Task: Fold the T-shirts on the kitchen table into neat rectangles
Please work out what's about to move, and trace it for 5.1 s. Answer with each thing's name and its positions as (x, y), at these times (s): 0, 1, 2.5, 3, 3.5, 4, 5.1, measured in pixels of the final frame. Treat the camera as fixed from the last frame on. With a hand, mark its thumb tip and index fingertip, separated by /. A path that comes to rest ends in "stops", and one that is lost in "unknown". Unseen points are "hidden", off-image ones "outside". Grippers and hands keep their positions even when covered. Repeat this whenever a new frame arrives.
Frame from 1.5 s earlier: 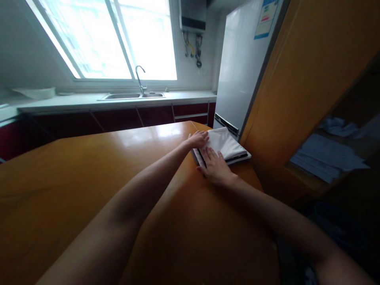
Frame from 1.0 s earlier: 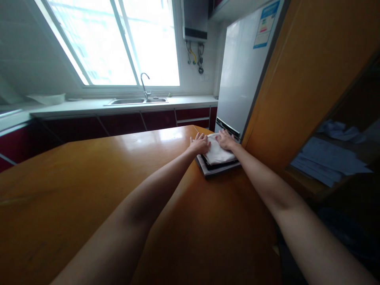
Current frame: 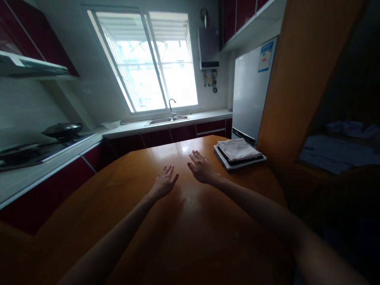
white T-shirt: (239, 149) (239, 149) (239, 149) (239, 151) (194, 178) (176, 191) (116, 188)

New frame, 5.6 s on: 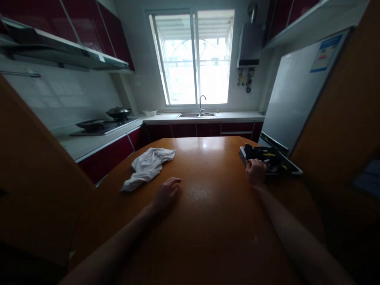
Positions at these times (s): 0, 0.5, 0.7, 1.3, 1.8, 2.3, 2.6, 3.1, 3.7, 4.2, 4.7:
black T-shirt with yellow print: (268, 159) (189, 198) (192, 203) (169, 139) (147, 160) (144, 161) (146, 159) (146, 159) (146, 159) (146, 159) hidden
plain black T-shirt: hidden (269, 161) (269, 161) (269, 161) (269, 161) (269, 161) (270, 158) (230, 170) (189, 187) (157, 130) (156, 136)
left hand: (178, 186)/(181, 182) (179, 194)/(182, 183) (185, 204)/(188, 197) (155, 114)/(158, 115) (143, 166)/(140, 163) (151, 173)/(150, 168) (146, 169)/(145, 163) (175, 176)/(179, 168) (173, 188)/(177, 180) (143, 102)/(153, 104) unknown
right hand: (248, 162)/(247, 163) (186, 214)/(179, 213) (214, 181)/(210, 180) (226, 173)/(225, 170) (223, 176)/(221, 173) (225, 173)/(222, 170) (257, 163)/(257, 161) (201, 192)/(201, 194) (219, 175)/(216, 176) (216, 178)/(213, 180) (228, 170)/(225, 166)

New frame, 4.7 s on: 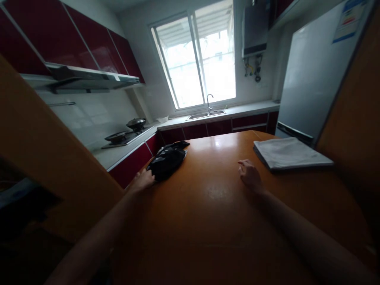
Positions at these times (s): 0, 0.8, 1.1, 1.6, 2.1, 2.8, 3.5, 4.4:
plain black T-shirt: (165, 141) (158, 168) (158, 168) (158, 168) (158, 168) (158, 168) (158, 168) hidden
white T-shirt: (290, 153) (242, 191) (222, 206) (197, 148) (161, 147) (161, 162) stops
dark grey T-shirt: hidden (287, 158) (287, 158) (287, 158) (287, 158) (253, 182) (193, 164) (165, 155)
right hand: (242, 167)/(238, 163) (209, 201)/(211, 204) (235, 167)/(233, 171) (254, 165)/(252, 166) (251, 167)/(249, 166) (226, 188)/(227, 191) (253, 166)/(251, 169) (246, 174)/(243, 173)

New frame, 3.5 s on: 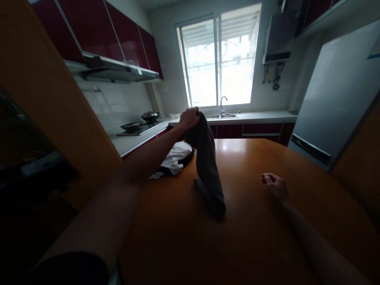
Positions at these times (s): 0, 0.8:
dark grey T-shirt: (206, 162) (180, 149)
left hand: (199, 117)/(199, 116) (178, 164)/(176, 156)
right hand: (264, 175)/(261, 177) (254, 181)/(252, 179)

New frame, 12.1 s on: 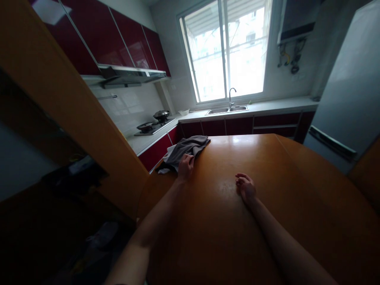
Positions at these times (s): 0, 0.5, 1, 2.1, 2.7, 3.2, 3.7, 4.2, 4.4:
dark grey T-shirt: (187, 150) (207, 167) (208, 167) (224, 174) (233, 179) (232, 178) (229, 179) stops
left hand: (194, 158)/(195, 157) (236, 194)/(236, 191) (216, 181)/(216, 174) (204, 173)/(208, 170) (216, 171)/(218, 168) (214, 166)/(215, 166) (211, 182)/(208, 185) (195, 169)/(198, 165) (191, 165)/(193, 164)
right hand: (239, 177)/(239, 176) (250, 174)/(247, 172) (239, 175)/(237, 174) (262, 188)/(254, 179) (253, 190)/(255, 181) (247, 193)/(252, 182) (263, 176)/(259, 169) (255, 183)/(257, 184) (263, 175)/(259, 174)

